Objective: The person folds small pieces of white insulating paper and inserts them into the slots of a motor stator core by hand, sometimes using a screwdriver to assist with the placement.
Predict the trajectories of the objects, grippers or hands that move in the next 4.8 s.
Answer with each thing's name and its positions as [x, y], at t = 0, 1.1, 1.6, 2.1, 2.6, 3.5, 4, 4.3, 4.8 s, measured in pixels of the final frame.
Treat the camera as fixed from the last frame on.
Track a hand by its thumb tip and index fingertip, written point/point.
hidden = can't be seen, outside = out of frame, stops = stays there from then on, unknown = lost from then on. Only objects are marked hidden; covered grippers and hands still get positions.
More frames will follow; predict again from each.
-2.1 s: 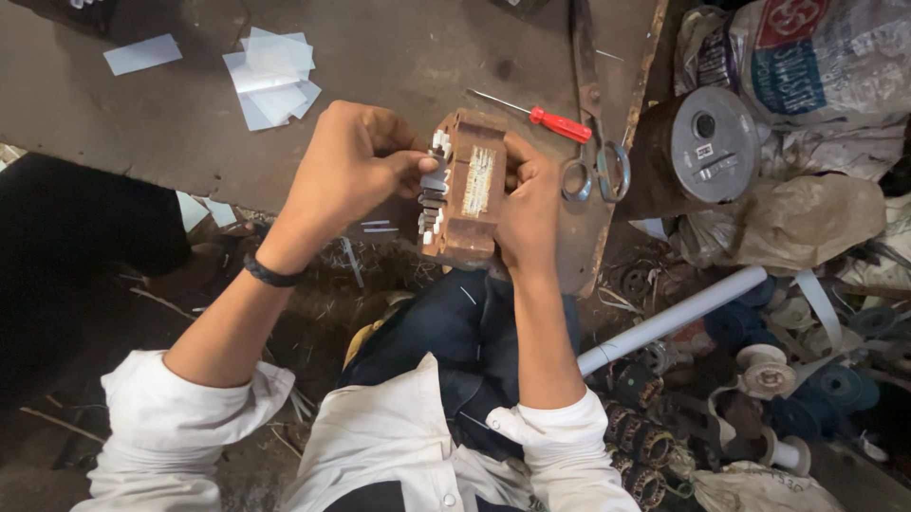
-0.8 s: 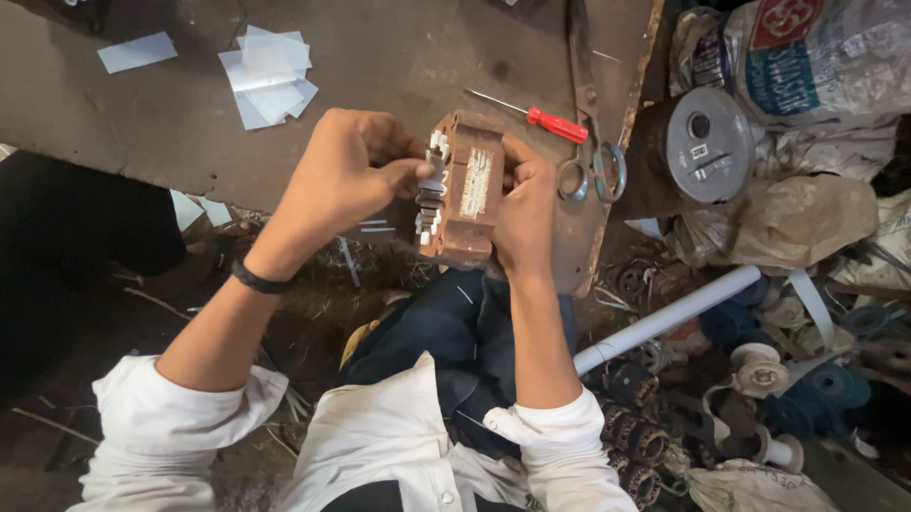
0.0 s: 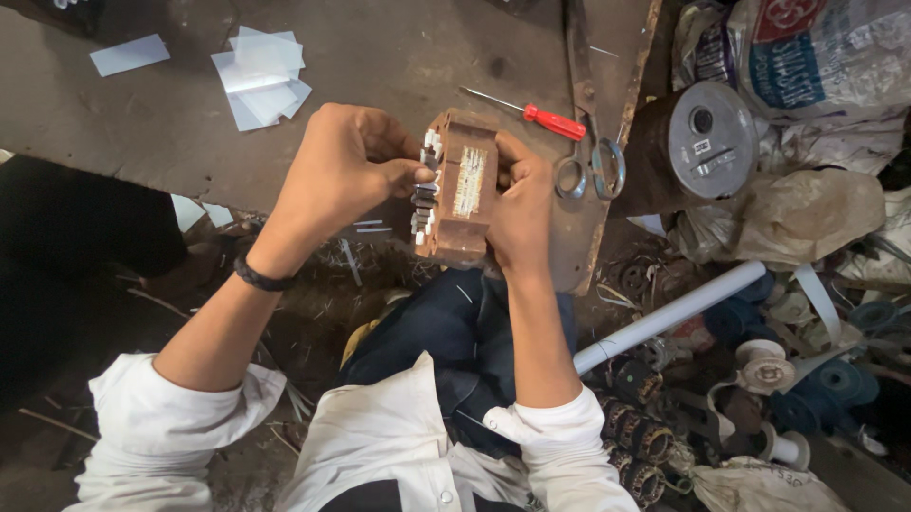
rusty brown motor stator core: [460, 188] [458, 182] [454, 179] [400, 51] [415, 65] stops
small white insulating paper piece: [428, 178] [427, 178] [385, 188] [391, 245] [467, 292] [497, 292] [494, 300] [494, 302] [482, 308]
left hand: [424, 168]/[411, 165] [422, 163]/[411, 158] [369, 185]/[366, 163] [374, 246]/[368, 232] [455, 291]/[445, 257] [491, 289]/[491, 278] [489, 292]/[482, 283] [493, 295]/[488, 284] [485, 292]/[477, 292]
right hand: [449, 177]/[459, 140] [459, 179]/[477, 131] [475, 214]/[448, 188] [414, 63]/[395, 63] [465, 275]/[467, 270] [509, 284]/[506, 281] [507, 288]/[509, 282] [507, 292]/[510, 286] [500, 297]/[506, 295]

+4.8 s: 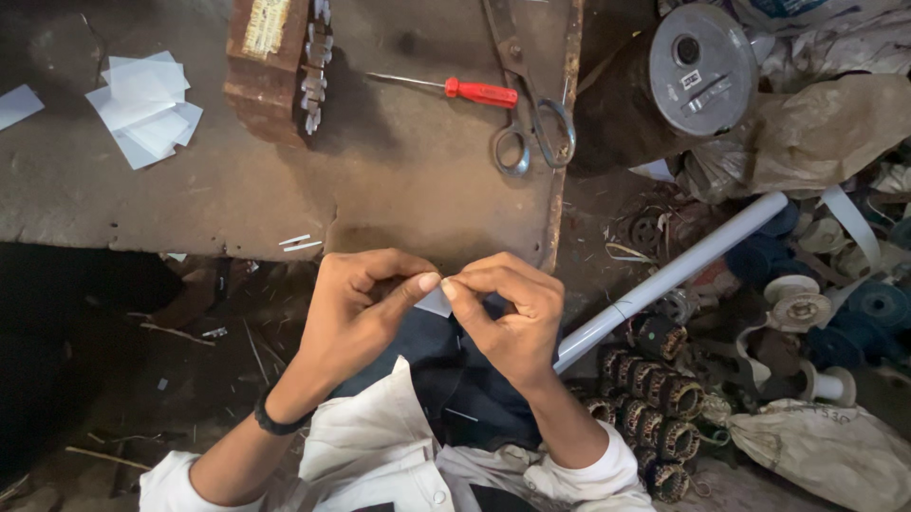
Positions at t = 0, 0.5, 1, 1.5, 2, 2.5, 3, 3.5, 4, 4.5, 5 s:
red-handled screwdriver: [453, 88] [453, 88] [453, 88] [453, 88] [472, 160] [490, 224] [483, 229] [480, 229] [478, 233] [483, 246] [488, 240]
small white insulating paper piece: [436, 297] [441, 288] [438, 286] [427, 224] [422, 225] [418, 219] [416, 219] [414, 218] [413, 216] [421, 238] [421, 235]
left hand: [435, 280]/[432, 280] [435, 266]/[434, 269] [443, 262]/[432, 262] [428, 214]/[434, 208] [413, 230]/[419, 212] [428, 255]/[413, 224] [425, 258]/[420, 216] [426, 258]/[420, 216] [414, 254]/[419, 208] [422, 265]/[429, 223] [415, 281]/[434, 248]
right hand: [452, 283]/[457, 280] [468, 271]/[454, 274] [456, 270]/[456, 274] [472, 128]/[476, 82] [485, 161]/[466, 130] [505, 238]/[479, 215] [501, 232]/[473, 218] [481, 231]/[464, 222] [476, 235]/[460, 228] [495, 246]/[473, 236] [480, 240]/[467, 233]

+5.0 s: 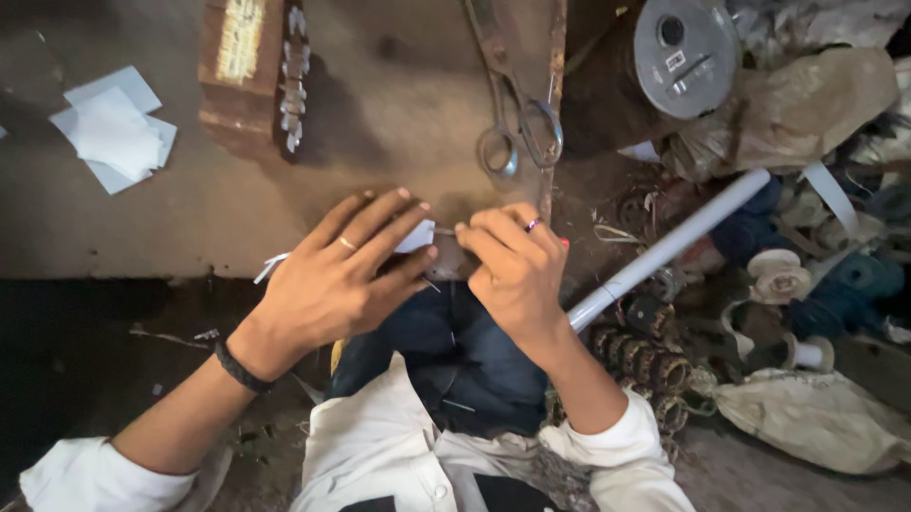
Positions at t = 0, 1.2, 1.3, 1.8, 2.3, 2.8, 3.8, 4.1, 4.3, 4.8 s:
red-handled screwdriver: [484, 235] [440, 128] [437, 119] stops
small white insulating paper piece: [416, 236] [323, 107] [272, 60] [235, 39] [247, 46] [245, 46] [248, 49] [248, 50] [276, 109] [415, 222]
left hand: [413, 283]/[430, 249] [198, 124]/[160, 91] [152, 53]/[125, 14] [193, 37]/[201, 37] [212, 53]/[208, 50] [212, 66]/[203, 63] [218, 58]/[207, 56] [211, 41]/[193, 49] [250, 142]/[219, 142] [401, 236]/[394, 219]
right hand: [476, 238]/[463, 232] [335, 89]/[327, 67] [284, 35]/[290, 22] [282, 18]/[293, 9] [275, 36]/[295, 8] [272, 34]/[293, 10] [276, 38]/[297, 14] [274, 47]/[294, 21] [310, 105]/[323, 81] [424, 218]/[427, 203]

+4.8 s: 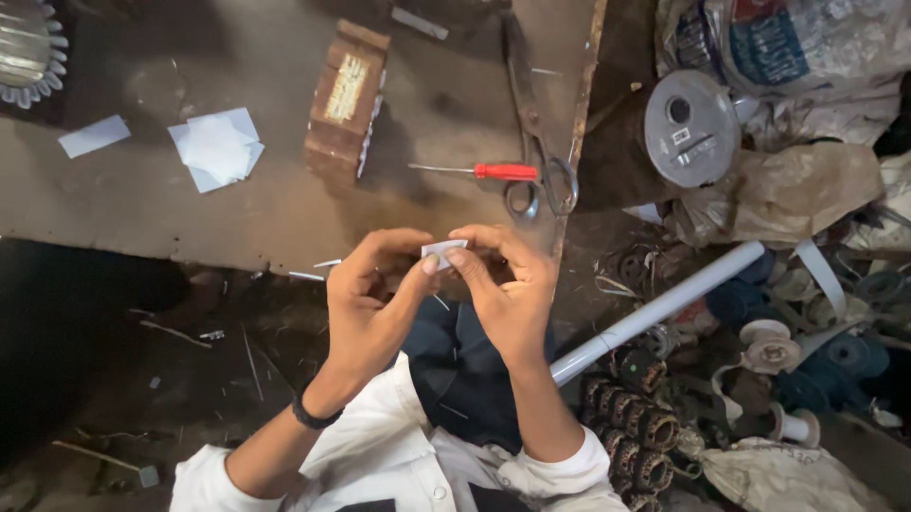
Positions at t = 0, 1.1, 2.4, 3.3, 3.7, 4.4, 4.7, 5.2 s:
red-handled screwdriver: [480, 171] [475, 167] [494, 259] [501, 236] [500, 236] [500, 236] [529, 237] [527, 266]
left hand: [430, 265]/[426, 248] [431, 249]/[436, 227] [443, 298]/[455, 266] [440, 274]/[450, 240] [440, 265]/[435, 236] [449, 273]/[452, 252] [438, 261]/[449, 234] [442, 300]/[455, 265]
right hand: [452, 251]/[457, 237] [479, 204]/[482, 166] [493, 257]/[487, 258] [501, 243]/[482, 223] [481, 257]/[471, 235] [469, 259]/[476, 237] [498, 237]/[504, 207] [518, 277]/[485, 250]

